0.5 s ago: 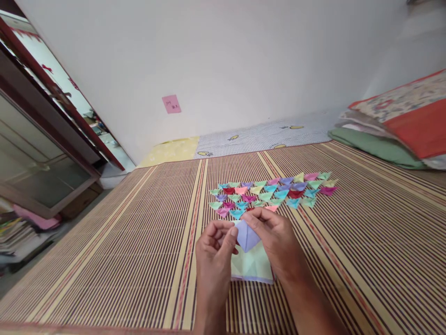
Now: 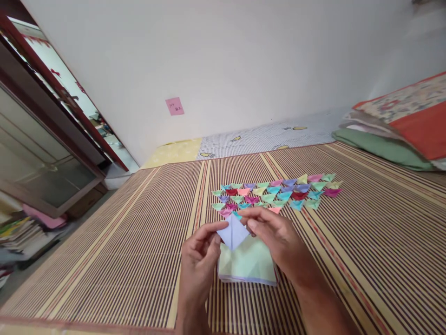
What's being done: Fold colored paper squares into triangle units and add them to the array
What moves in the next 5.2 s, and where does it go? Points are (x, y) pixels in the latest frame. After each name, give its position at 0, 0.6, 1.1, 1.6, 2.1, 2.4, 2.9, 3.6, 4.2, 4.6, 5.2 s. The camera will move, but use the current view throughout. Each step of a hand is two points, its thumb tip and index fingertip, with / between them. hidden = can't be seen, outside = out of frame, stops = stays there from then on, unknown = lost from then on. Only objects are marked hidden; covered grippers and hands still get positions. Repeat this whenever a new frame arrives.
lavender folded paper: (233, 232) (229, 231) (232, 237) (232, 235) (232, 237) (234, 241) (237, 240) (227, 235) (229, 235) (233, 241) (235, 237)
left hand: (222, 233)/(226, 226) (221, 236)/(222, 228) (223, 231)/(226, 238) (225, 228)/(224, 220) (226, 228)/(223, 222) (229, 229)/(227, 226) (229, 229)/(231, 242) (226, 230)/(224, 238) (230, 229)/(231, 233) (229, 230)/(228, 237) (231, 232)/(228, 240)
right hand: (247, 221)/(237, 218) (240, 235)/(235, 231) (239, 228)/(243, 238) (239, 228)/(244, 241) (237, 228)/(242, 238) (235, 228)/(233, 220) (239, 224)/(240, 234) (234, 233)/(237, 243) (235, 227)/(235, 241) (235, 227)/(237, 239) (236, 228)/(240, 242)

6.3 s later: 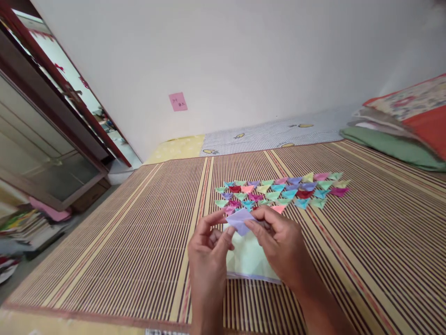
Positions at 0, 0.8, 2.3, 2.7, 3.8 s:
left hand: (234, 226)/(225, 216) (230, 232)/(232, 229) (232, 230)/(234, 221) (231, 228)/(234, 218) (231, 227)/(232, 218)
right hand: (248, 219)/(250, 229) (244, 226)/(238, 227) (246, 224)/(244, 231) (247, 223)/(244, 226) (245, 223)/(245, 225)

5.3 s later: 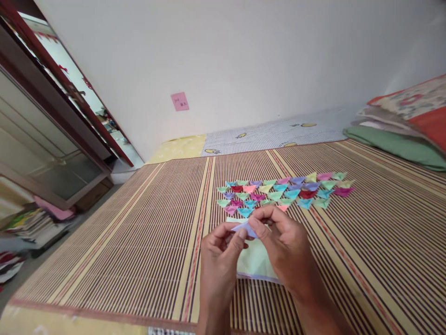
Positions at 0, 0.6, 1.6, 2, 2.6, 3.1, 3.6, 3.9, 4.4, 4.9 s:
lavender folded paper: (245, 229) (229, 224) (230, 221) (234, 223) (231, 226) (231, 228) (233, 232) (265, 298) hidden hidden
left hand: (248, 229)/(248, 231) (230, 223)/(231, 231) (232, 223)/(233, 223) (238, 226)/(241, 226) (236, 224)/(237, 235) (228, 222)/(231, 230) (231, 229)/(232, 236) (265, 296)/(264, 307) unknown
right hand: (249, 219)/(251, 226) (241, 226)/(242, 241) (246, 223)/(241, 227) (247, 222)/(247, 233) (243, 227)/(245, 237) (237, 229)/(239, 243) (244, 233)/(244, 250) (268, 307)/(275, 332) unknown

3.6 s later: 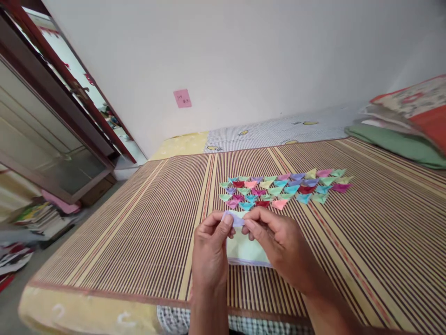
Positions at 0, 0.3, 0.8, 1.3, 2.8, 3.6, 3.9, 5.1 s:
lavender folded paper: (236, 220) (264, 271) hidden hidden hidden hidden hidden hidden
left hand: (234, 216)/(235, 224) (264, 268)/(262, 279) unknown
right hand: (246, 221)/(246, 235) (266, 277)/(272, 298) unknown

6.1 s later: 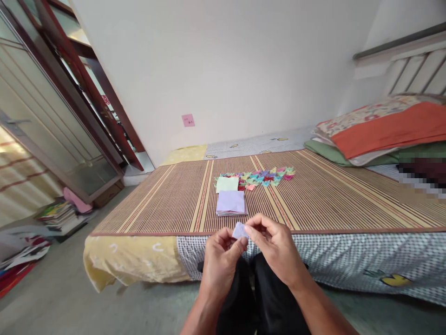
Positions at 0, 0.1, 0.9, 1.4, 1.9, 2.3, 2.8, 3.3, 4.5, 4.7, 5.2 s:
lavender folded paper: (240, 231) (239, 234) (248, 239) (245, 233) (242, 229) (241, 227) (239, 231) (237, 232) (242, 248) (232, 227) (243, 233)
left hand: (251, 235)/(246, 244) (253, 237)/(247, 245) (247, 232)/(243, 245) (245, 235)/(243, 231) (241, 237)/(239, 229) (242, 237)/(242, 232) (239, 234)/(240, 238) (238, 233)/(234, 237) (242, 235)/(237, 240) (232, 225)/(228, 231) (241, 233)/(239, 226)
right hand: (245, 226)/(245, 233) (243, 228)/(242, 234) (244, 227)/(248, 236) (250, 228)/(247, 230) (247, 233)/(243, 229) (247, 232)/(245, 237) (245, 232)/(246, 240) (243, 231)/(245, 236) (240, 236)/(248, 248) (240, 234)/(245, 235) (250, 232)/(249, 242)

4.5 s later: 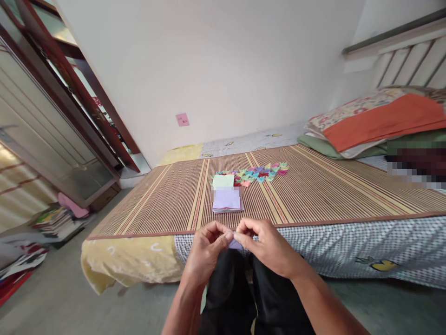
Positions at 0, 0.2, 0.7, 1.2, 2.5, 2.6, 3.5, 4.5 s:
lavender folded paper: (235, 243) (225, 223) (235, 228) (230, 223) (230, 224) (228, 224) (228, 227) (228, 232)
left hand: (234, 230)/(230, 235) (224, 221)/(221, 227) (233, 229)/(232, 222) (230, 230)/(228, 226) (228, 227)/(222, 228) (227, 226)/(220, 226) (228, 227)/(227, 239) (228, 231)/(224, 232)
right hand: (232, 231)/(240, 242) (232, 229)/(237, 230) (242, 227)/(241, 236) (240, 228)/(233, 230) (234, 224)/(237, 231) (233, 223)/(237, 229) (232, 225)/(237, 241) (236, 227)/(228, 231)

